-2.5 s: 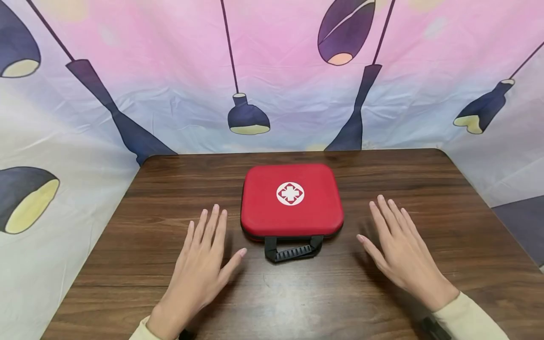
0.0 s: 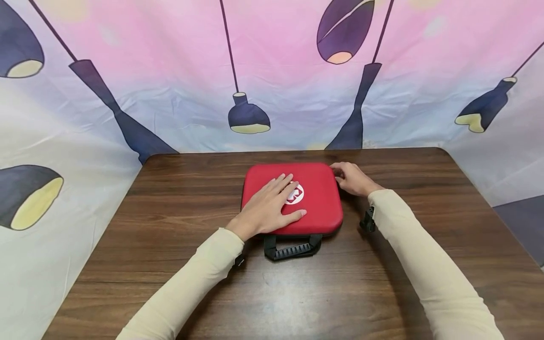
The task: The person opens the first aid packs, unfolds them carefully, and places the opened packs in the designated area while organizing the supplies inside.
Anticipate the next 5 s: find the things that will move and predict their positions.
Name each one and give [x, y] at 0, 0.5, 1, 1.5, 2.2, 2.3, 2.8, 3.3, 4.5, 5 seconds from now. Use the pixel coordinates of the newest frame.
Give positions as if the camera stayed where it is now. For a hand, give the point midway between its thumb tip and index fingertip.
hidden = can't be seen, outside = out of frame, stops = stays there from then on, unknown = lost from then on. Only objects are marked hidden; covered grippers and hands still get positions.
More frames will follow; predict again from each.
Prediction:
right hand: [325, 173] [327, 173] [330, 174] [332, 177] [336, 183] [337, 185] [342, 199] [345, 215] [330, 242] [331, 239]

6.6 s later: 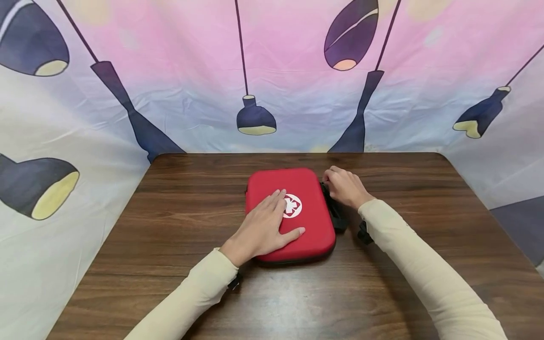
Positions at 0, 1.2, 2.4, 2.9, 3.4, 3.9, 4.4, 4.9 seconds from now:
right hand: [321, 183] [327, 193] [337, 228] [335, 245] [321, 257] [319, 256] [338, 239] [340, 209]

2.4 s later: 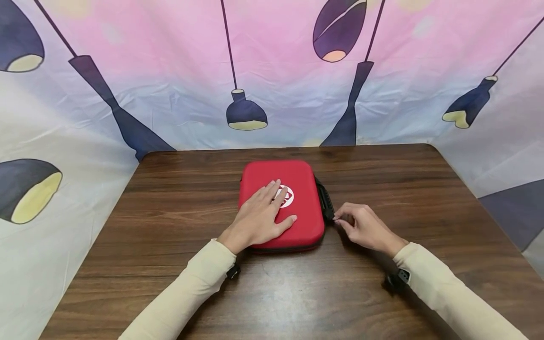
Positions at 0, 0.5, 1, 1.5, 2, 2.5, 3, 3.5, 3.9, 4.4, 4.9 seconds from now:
red first aid case: [281, 204] [282, 204] [281, 204] [282, 204] [277, 208] [273, 210] [276, 206] stops
right hand: [330, 222] [328, 239] [315, 251] [312, 251] [331, 233] [333, 203] [322, 184] [328, 196] [333, 212] [336, 227] [332, 237]

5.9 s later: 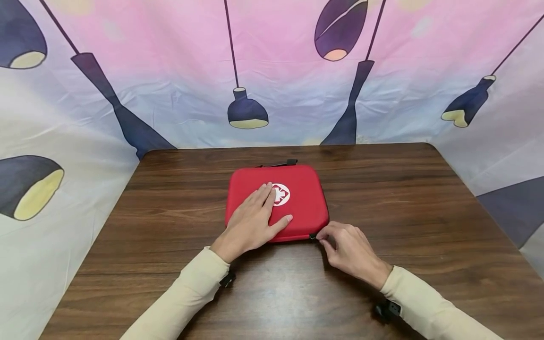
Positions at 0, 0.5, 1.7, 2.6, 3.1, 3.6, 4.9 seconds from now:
red first aid case: [277, 203] [278, 204] [288, 208] [289, 208] [289, 209] [292, 204] [302, 200]
left hand: [275, 206] [273, 209] [290, 220] [243, 248] [246, 242] [250, 233] [309, 205]
right hand: [316, 242] [328, 232] [324, 181] [323, 189] [311, 207] [315, 208] [318, 177]

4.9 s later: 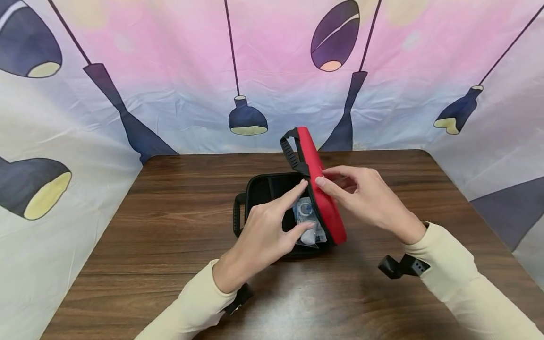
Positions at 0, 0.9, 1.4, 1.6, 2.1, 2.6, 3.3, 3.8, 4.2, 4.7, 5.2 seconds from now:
red first aid case: [299, 201] [312, 202] [320, 203] [322, 204] [318, 206] [313, 206] stops
wrapped white gauze roll: [309, 234] [309, 234] [309, 234] [309, 234] [309, 234] [309, 234] [309, 234] [309, 234] [309, 234] [309, 234] [304, 221]
left hand: [305, 204] [272, 202] [237, 211] [234, 218] [236, 221] [229, 218] stops
right hand: [313, 179] [349, 170] [376, 171] [385, 174] [395, 186] [393, 194] [387, 216] [389, 209] [357, 194] [310, 211] [287, 226]

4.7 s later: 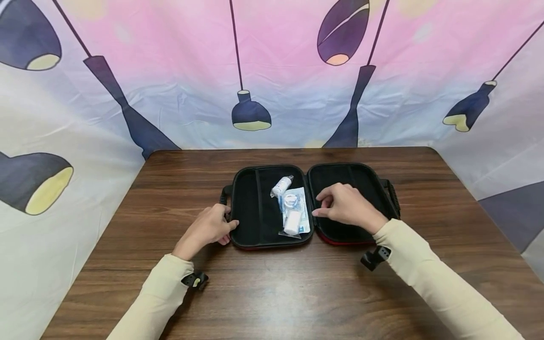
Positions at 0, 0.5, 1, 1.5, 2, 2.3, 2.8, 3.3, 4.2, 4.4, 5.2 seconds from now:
wrapped white gauze roll: [292, 222] [294, 222] [293, 224] [289, 224] [308, 205] [340, 200] [367, 186] [360, 178] [354, 184] [354, 186] [345, 189]
right hand: [309, 208] [286, 222] [287, 222] [283, 225] [304, 208] [338, 200] [364, 189] [360, 182] [350, 189] [350, 187] [349, 185]

